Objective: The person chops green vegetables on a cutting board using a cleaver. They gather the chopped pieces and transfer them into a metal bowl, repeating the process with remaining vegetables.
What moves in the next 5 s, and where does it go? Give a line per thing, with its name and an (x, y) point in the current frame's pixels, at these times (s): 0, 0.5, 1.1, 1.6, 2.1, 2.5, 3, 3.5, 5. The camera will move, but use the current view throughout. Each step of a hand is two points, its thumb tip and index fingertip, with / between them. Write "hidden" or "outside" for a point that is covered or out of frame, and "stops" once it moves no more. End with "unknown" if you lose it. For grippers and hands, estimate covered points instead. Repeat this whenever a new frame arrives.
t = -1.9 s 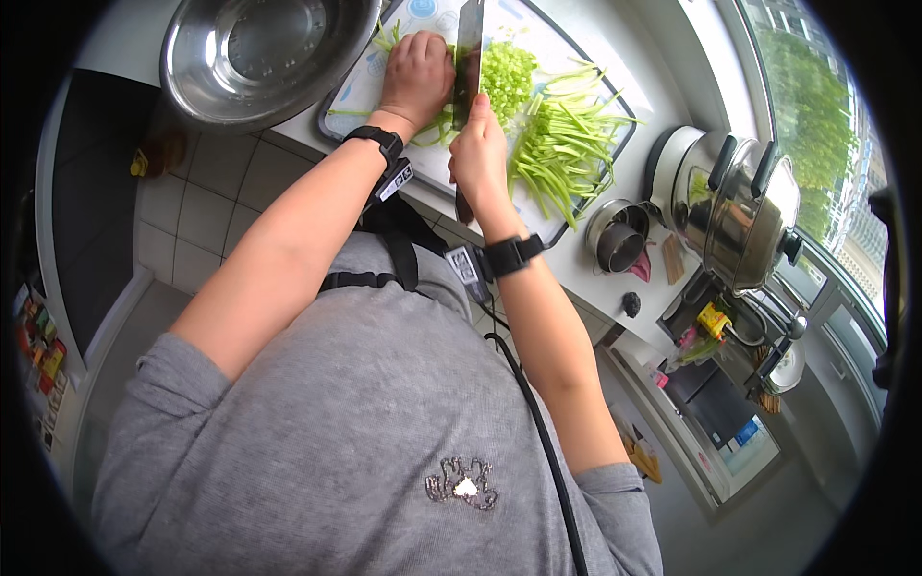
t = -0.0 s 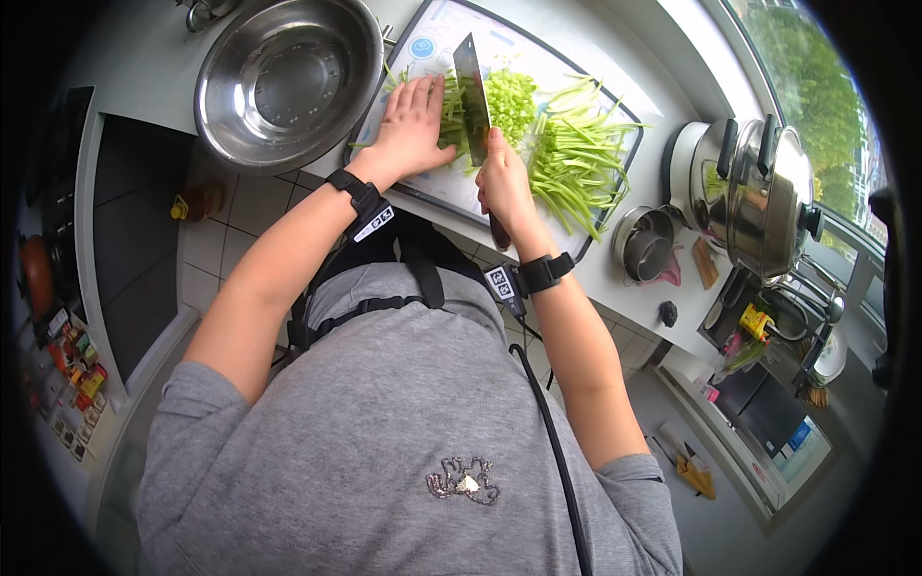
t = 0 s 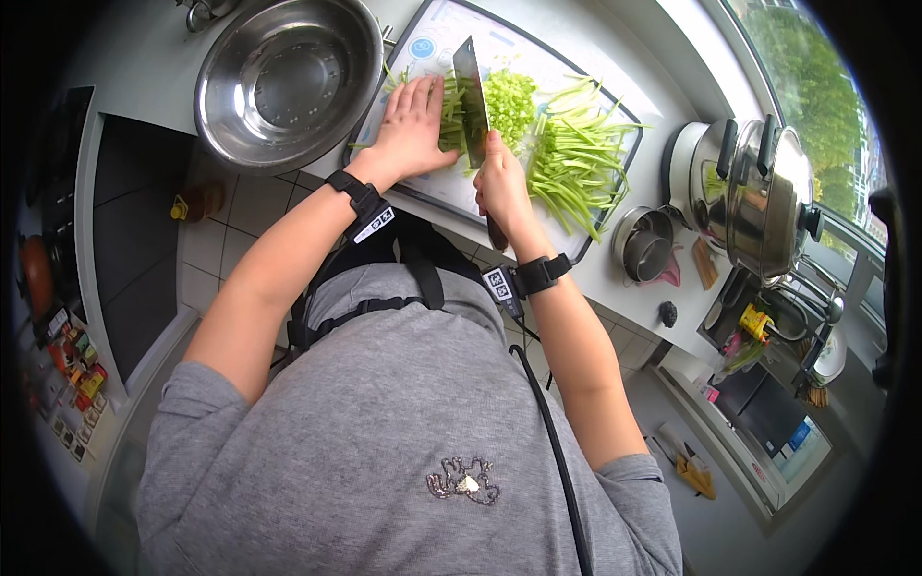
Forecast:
steel cleaver: (474, 115) (476, 111) (561, 145) (549, 153) (542, 144) (531, 147) (539, 155) (522, 78) (362, 56)
small bunch of celery stalks: (435, 111) (434, 106) (427, 105) (417, 124) stops
handful of chopped celery: (509, 111) (509, 111) (509, 111) (518, 118) (514, 111) (510, 111) (524, 122) (475, 47) (305, 94)
left hand: (451, 149)/(437, 77) (439, 138)/(438, 79) (453, 145)/(454, 81) (517, 154)/(509, 99) (509, 132)/(497, 84) (506, 124)/(499, 88) (535, 126)/(530, 110) (490, 43)/(478, 28) (256, 81)/(270, 65)
right hand: (492, 131)/(478, 160) (490, 134)/(477, 158) (567, 163)/(542, 171) (546, 178)/(537, 182) (541, 177)/(538, 182) (531, 174)/(532, 176) (529, 184)/(523, 198) (508, 125)/(503, 139) (379, 94)/(393, 104)

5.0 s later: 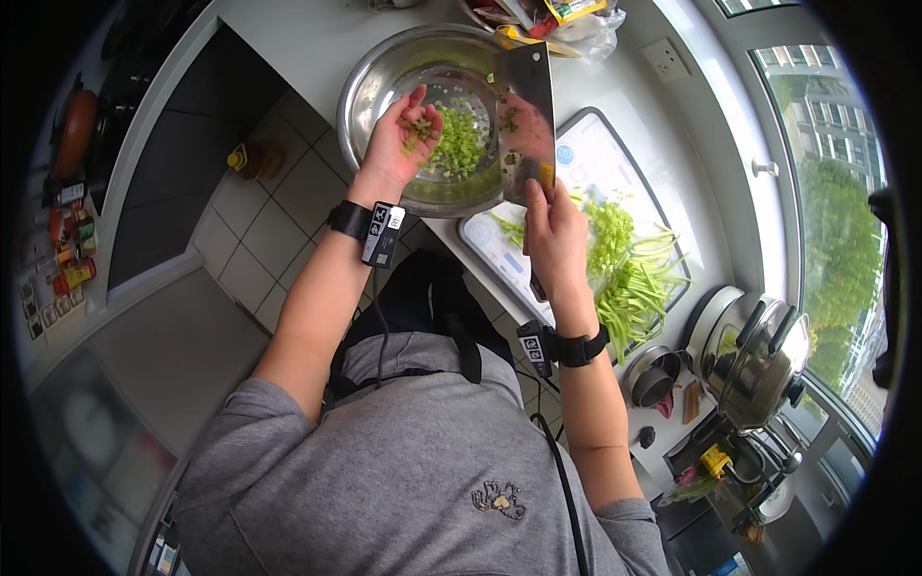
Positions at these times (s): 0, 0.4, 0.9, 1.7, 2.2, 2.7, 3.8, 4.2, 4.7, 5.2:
steel cleaver: (527, 144) (520, 145) (512, 163) (628, 262) (600, 299) (597, 297) (586, 294) (600, 302) (553, 172) (540, 158)
handful of chopped celery: (606, 230) (606, 230) (606, 230) (606, 230) (609, 229) (606, 232) (603, 260) (614, 271) (549, 127) (432, 103)
left hand: (408, 97)/(426, 90) (440, 94)/(440, 69) (482, 90)/(455, 39) (502, 79)/(506, 54) (598, 248)/(614, 209) (605, 239)/(619, 216) (610, 270)/(613, 251) (630, 276)/(631, 269) (571, 123)/(560, 111) (464, 100)/(469, 78)
right hand: (528, 189)/(531, 200) (518, 184)/(521, 200) (520, 186)/(513, 206) (613, 291)/(603, 295) (585, 325)/(583, 326) (579, 321)/(580, 322) (564, 312)/(556, 317) (575, 319)/(567, 324) (543, 210)/(538, 220) (541, 186)/(538, 198)

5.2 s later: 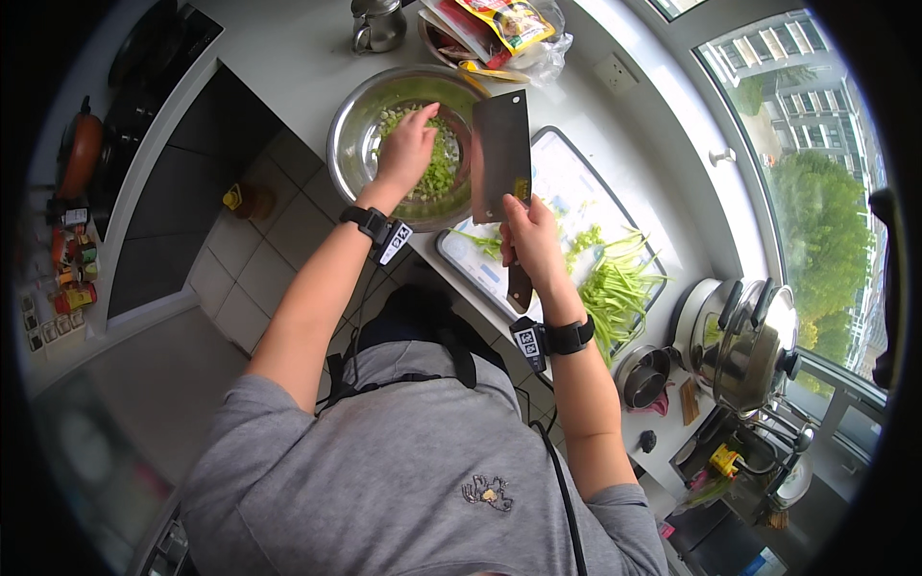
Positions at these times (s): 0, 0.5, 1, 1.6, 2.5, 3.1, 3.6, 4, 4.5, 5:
steel cleaver: (503, 173) (534, 194) (602, 221) (592, 267) (584, 239) (561, 237) (568, 243) (554, 235) (548, 229) (558, 235)
small bunch of celery stalks: (486, 245) (486, 245) (486, 245) (509, 221) (518, 218) (522, 223) stops
left hand: (435, 131)/(439, 111) (399, 191)/(388, 185) (416, 158)/(409, 154) (508, 229)/(517, 220) (520, 244)/(538, 197) (525, 248)/(548, 210) (524, 244)/(546, 213) stops
right hand: (505, 197)/(505, 209) (535, 222)/(531, 231) (598, 248)/(591, 253) (585, 295)/(580, 292) (570, 274)/(578, 273) (551, 277)/(559, 271) (552, 281)/(560, 278) (538, 279)/(549, 278) (539, 271)/(544, 278) (551, 280)/(555, 284)

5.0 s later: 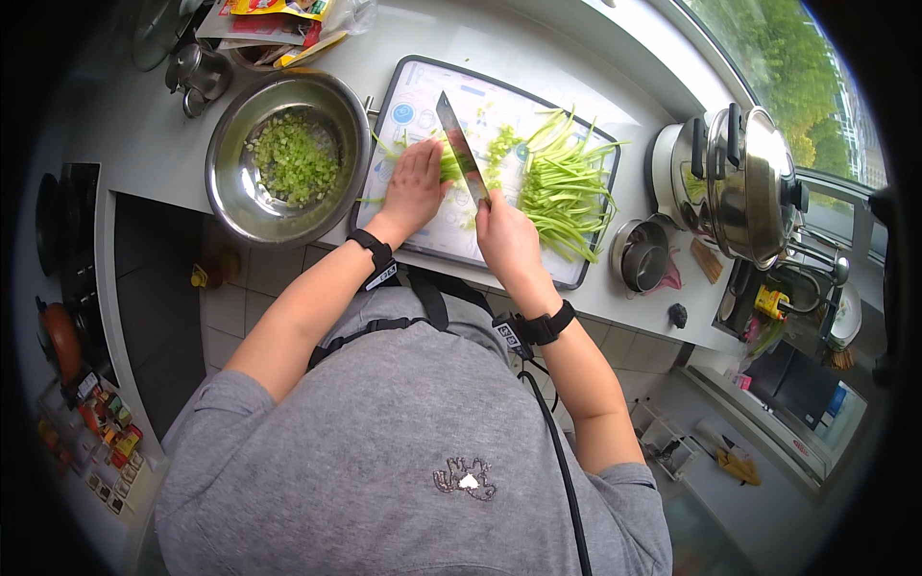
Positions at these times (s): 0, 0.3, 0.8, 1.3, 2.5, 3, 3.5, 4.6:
left hand: (446, 181)/(440, 141) (448, 181)/(441, 142) (441, 177)/(440, 157) (442, 175)/(440, 153) (441, 178)/(436, 153) (440, 177)/(436, 153) (440, 176)/(436, 153) (443, 172)/(438, 162)

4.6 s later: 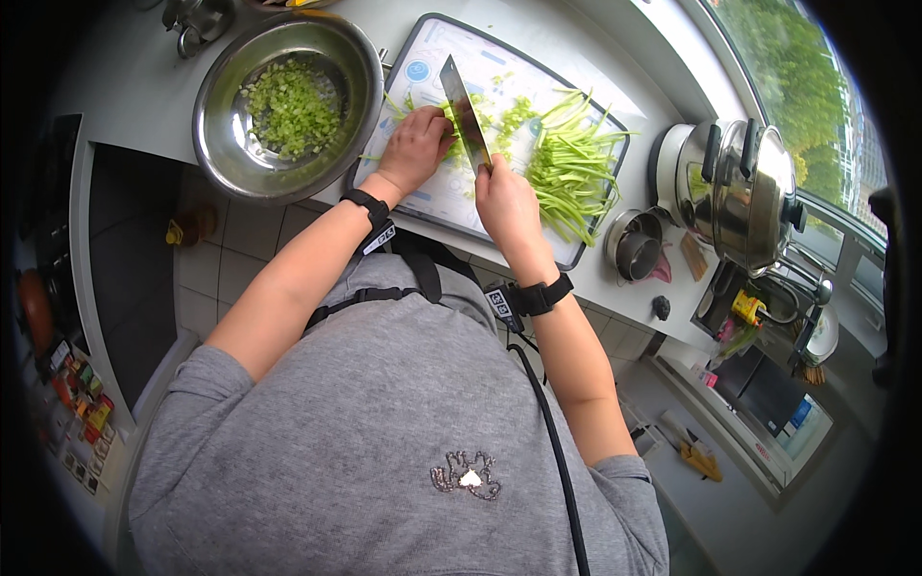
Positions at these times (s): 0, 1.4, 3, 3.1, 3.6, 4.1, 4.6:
left hand: (449, 137)/(447, 125) (437, 140)/(439, 132) (439, 133)/(437, 125) (439, 133)/(437, 125) (443, 138)/(443, 118) (430, 144)/(435, 130) (434, 142)/(435, 132)
right hand: (480, 170)/(489, 173) (466, 184)/(476, 186) (473, 180)/(481, 186) (472, 181)/(480, 187) (464, 162)/(473, 167) (476, 174)/(485, 185) (475, 174)/(484, 180)

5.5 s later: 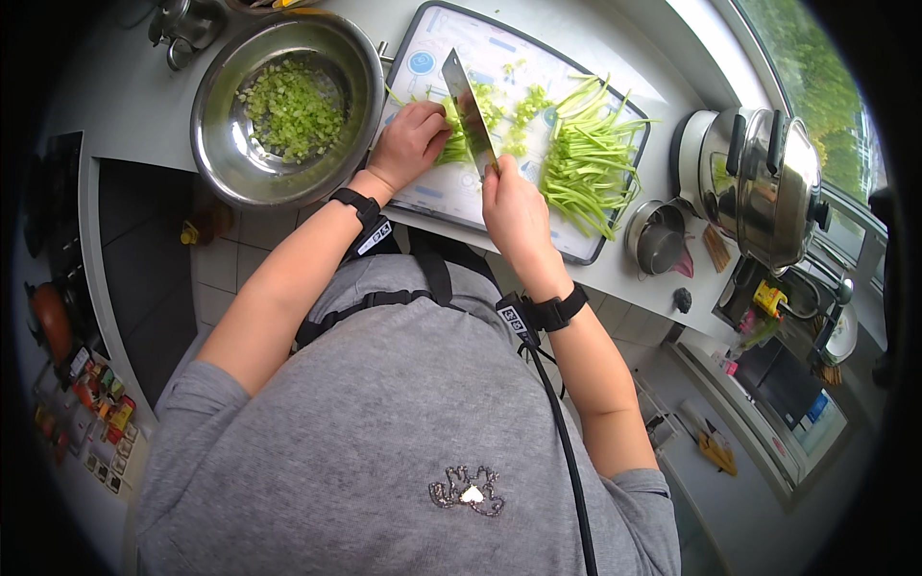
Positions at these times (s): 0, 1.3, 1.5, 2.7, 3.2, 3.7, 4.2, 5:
steel cleaver: (471, 122) (474, 134) (467, 122) (472, 129) (467, 123) (465, 125) (457, 121) (453, 112)
right hand: (488, 173)/(497, 175) (487, 182)/(499, 185) (477, 163)/(487, 165) (482, 178)/(493, 179) (482, 169)/(491, 173) (478, 171)/(487, 175) (465, 169)/(475, 171) (459, 157)/(469, 159)

